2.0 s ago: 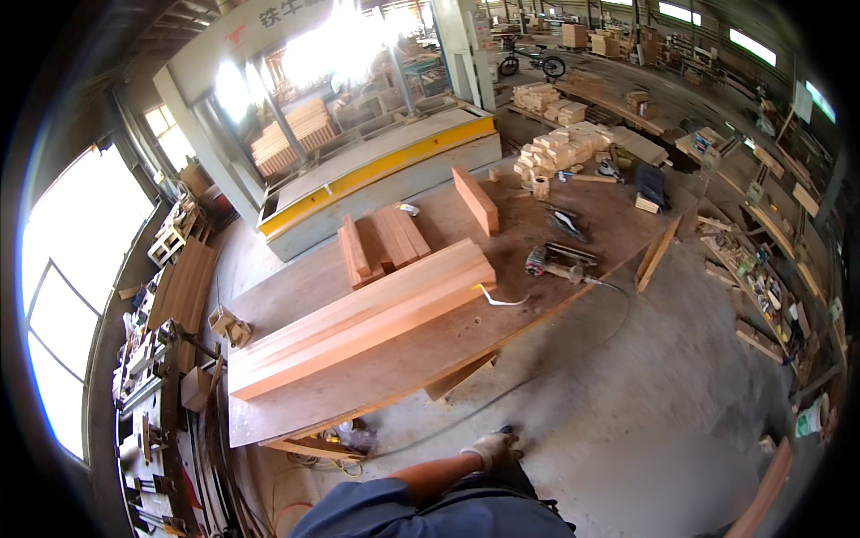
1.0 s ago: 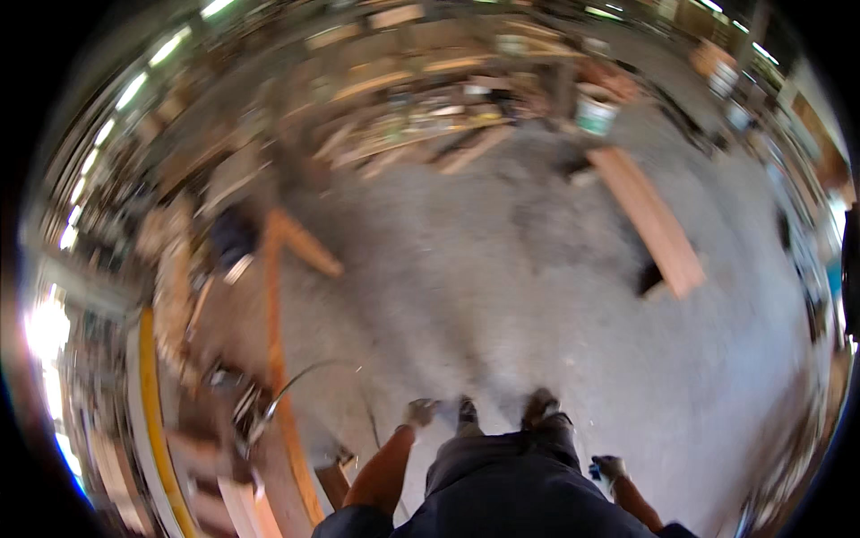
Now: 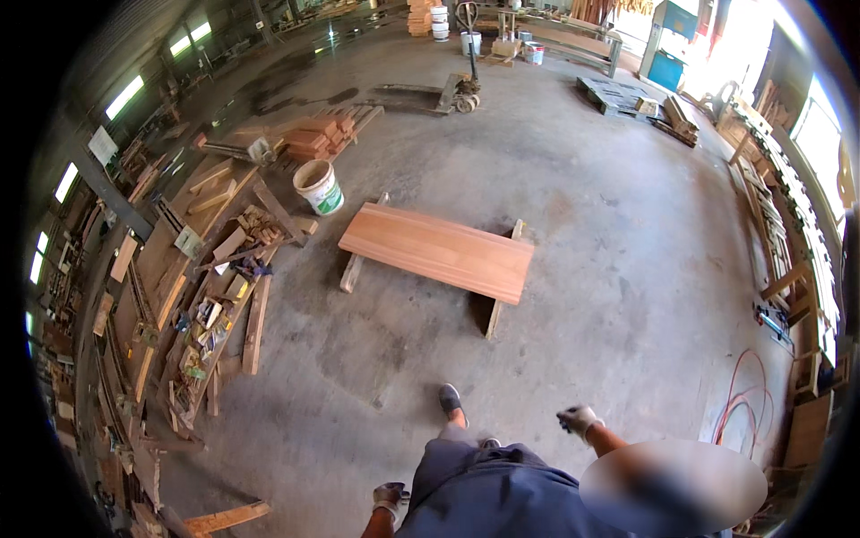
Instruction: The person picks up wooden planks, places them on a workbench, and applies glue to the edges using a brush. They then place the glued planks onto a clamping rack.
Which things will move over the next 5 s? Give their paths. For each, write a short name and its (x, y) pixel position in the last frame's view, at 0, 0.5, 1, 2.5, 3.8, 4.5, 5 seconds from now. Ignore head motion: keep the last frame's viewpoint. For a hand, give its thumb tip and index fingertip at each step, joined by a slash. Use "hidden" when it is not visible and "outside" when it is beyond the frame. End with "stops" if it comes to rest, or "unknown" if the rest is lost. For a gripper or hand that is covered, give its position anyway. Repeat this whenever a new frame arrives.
long reddish wooden plank: (430, 266) (430, 266) (430, 266) (430, 266) (401, 305) (377, 272) (432, 311)
long reddish wooden plank: (437, 252) (437, 252) (437, 252) (437, 252) (450, 283) (498, 279) (490, 263)
left hand: (401, 484)/(404, 485) (402, 389)/(399, 394) (428, 440)/(424, 436) (504, 366)/(484, 352) (438, 324)/(443, 339) (451, 268)/(456, 283) (457, 263)/(472, 275)
right hand: (556, 415)/(559, 422) (570, 414)/(571, 420) (582, 342)/(584, 349) (518, 304)/(526, 311) (524, 307)/(523, 312) (556, 269)/(560, 275) (546, 214)/(543, 242)

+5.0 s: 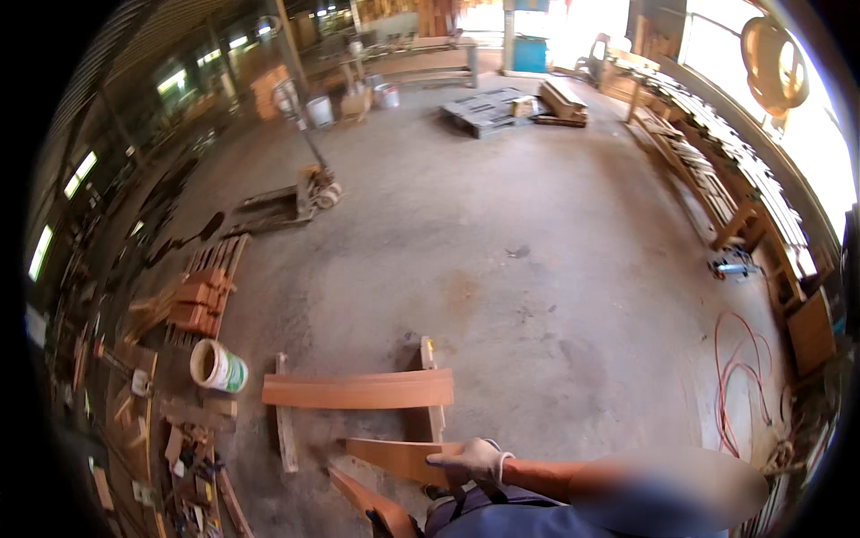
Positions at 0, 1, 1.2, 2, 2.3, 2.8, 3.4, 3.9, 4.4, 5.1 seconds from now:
long reddish wooden plank: (372, 503) (389, 499) (389, 495) (410, 466) (431, 465) (444, 465) (440, 493) outside outside outside
long reddish wooden plank: (400, 459) (352, 492) (344, 493) (357, 484) (378, 482) (372, 486) (376, 521) outside outside outside
left hand: (365, 493)/(388, 484) (402, 520)/(405, 501) (369, 528)/(396, 498) (404, 481)/(417, 453) (419, 476)/(430, 453) (415, 483)/(422, 464) (396, 519)/(400, 495) outside outside unknown
right hand: (427, 457)/(440, 469) (386, 508)/(390, 477) (385, 503)/(388, 467) (443, 500)/(437, 444) (476, 496)/(458, 462) (450, 517)/(425, 479) (480, 513)/(467, 485) (443, 449)/(424, 453) outside outside

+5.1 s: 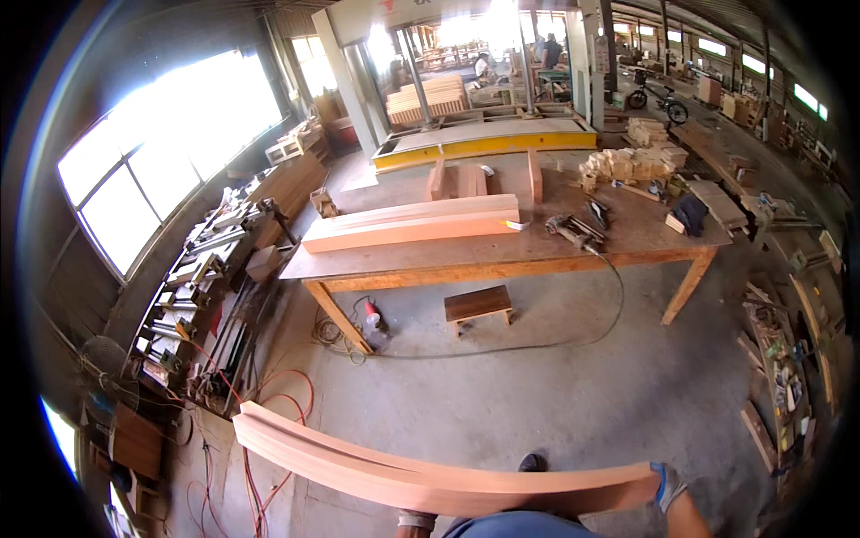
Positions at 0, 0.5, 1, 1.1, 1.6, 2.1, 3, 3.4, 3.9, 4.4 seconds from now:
long reddish wooden plank: (437, 491) (422, 438) (412, 368) (410, 356) (417, 302) (415, 288) (416, 297) (416, 297) (422, 283) (419, 254)
long reddish wooden plank: (441, 475) (424, 420) (409, 331) (409, 315) (420, 290) (410, 259) (422, 227) stops
right hand: (654, 462)/(644, 464) (618, 371)/(615, 378) (599, 349)/(593, 354) (589, 341)/(582, 346) (590, 295)/(589, 301) (576, 264)/(586, 262) (541, 261)/(547, 278) (547, 261)/(546, 280) (530, 257)/(547, 271) (517, 248)/(538, 254)

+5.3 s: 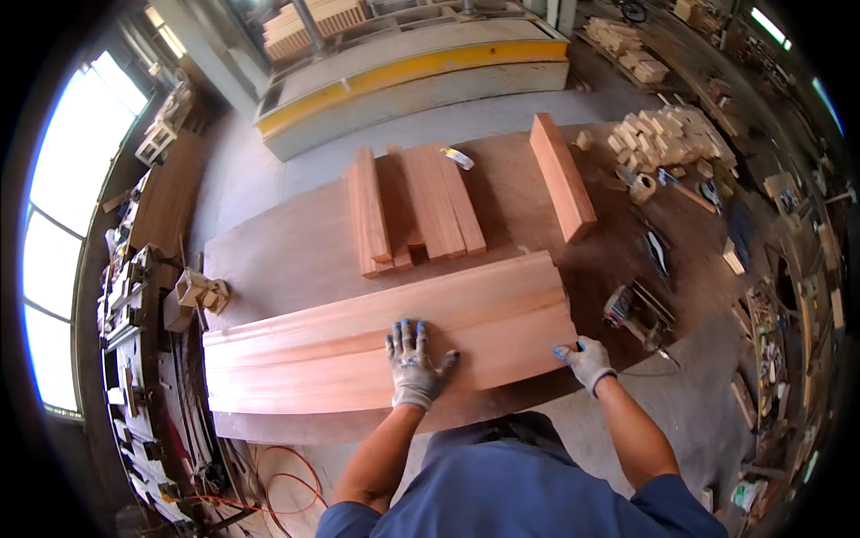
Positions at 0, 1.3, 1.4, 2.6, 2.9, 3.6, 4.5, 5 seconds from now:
short wide wooden block: (562, 178) (562, 177) (562, 177) (576, 207) (565, 205) (552, 196) stops
left hand: (452, 354)/(420, 324) (453, 359)/(420, 328) (453, 359)/(420, 328) (451, 359)/(419, 328) (456, 356)/(421, 325) (463, 349)/(427, 320) (439, 398)/(409, 371) (439, 411)/(408, 378)
right hand: (557, 352)/(567, 347) (574, 225)/(591, 220) (575, 226)/(590, 222) (602, 252)/(614, 256) (589, 260)/(606, 252) (538, 324)/(547, 293) (519, 341)/(532, 306) (521, 338)/(533, 303)

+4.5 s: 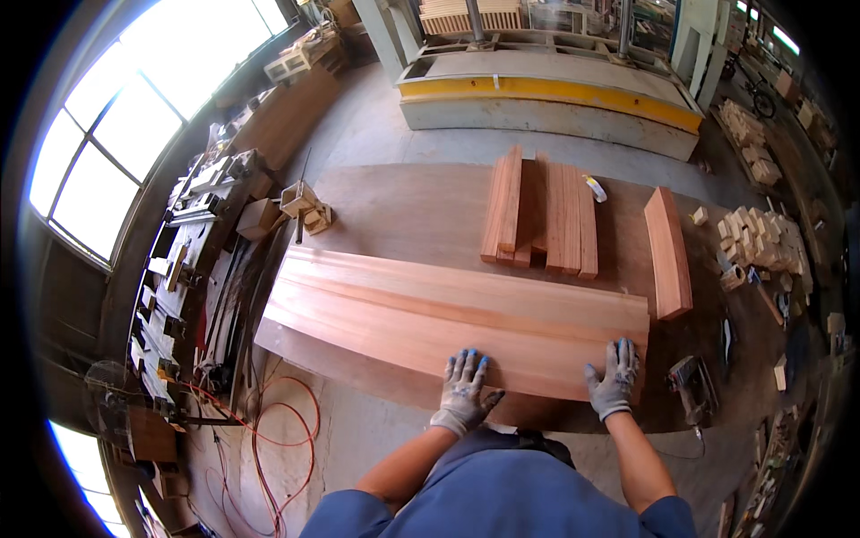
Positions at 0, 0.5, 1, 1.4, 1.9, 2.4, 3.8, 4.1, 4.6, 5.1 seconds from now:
short narrow wooden board: (511, 202) (511, 202) (511, 202) (511, 202) (511, 202) hidden (354, 530) outside outside outside
left hand: (500, 392)/(484, 358) (493, 405)/(481, 363) (486, 402)/(474, 362) (407, 463)/(397, 463) (513, 523)/(516, 524) (522, 501)/(523, 501) outside outside outside outside
right hand: (589, 370)/(613, 343) (592, 368)/(615, 340) (607, 354)/(629, 333) (526, 352)/(543, 319) (488, 329)/(486, 302) (492, 249)/(490, 228) (403, 524)/(386, 509) outside outside outside

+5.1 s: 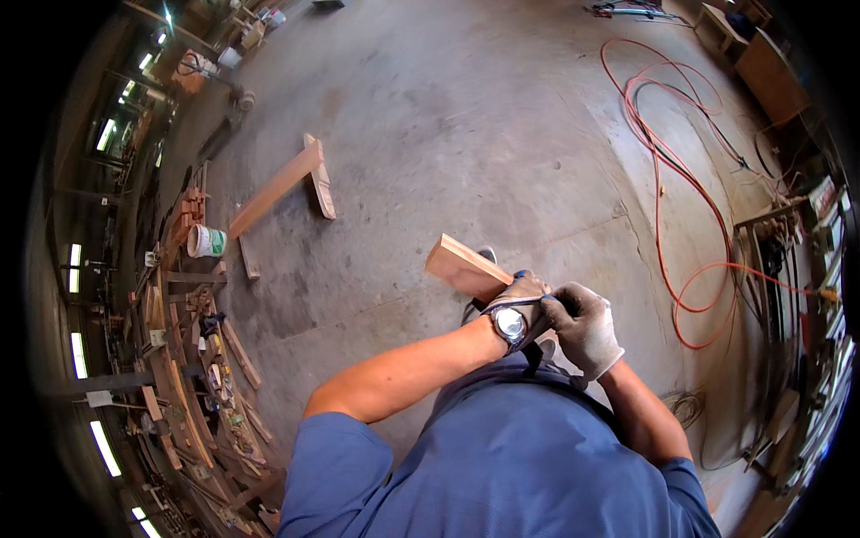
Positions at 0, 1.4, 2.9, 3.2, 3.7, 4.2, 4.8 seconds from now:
short narrow wooden board: (484, 277) (426, 137) outside outside outside outside outside
left hand: (543, 317)/(540, 312) (445, 158)/(439, 172) (442, 4)/(439, 13) outside outside outside outside
right hand: (548, 303)/(552, 305) outside outside outside outside outside outside

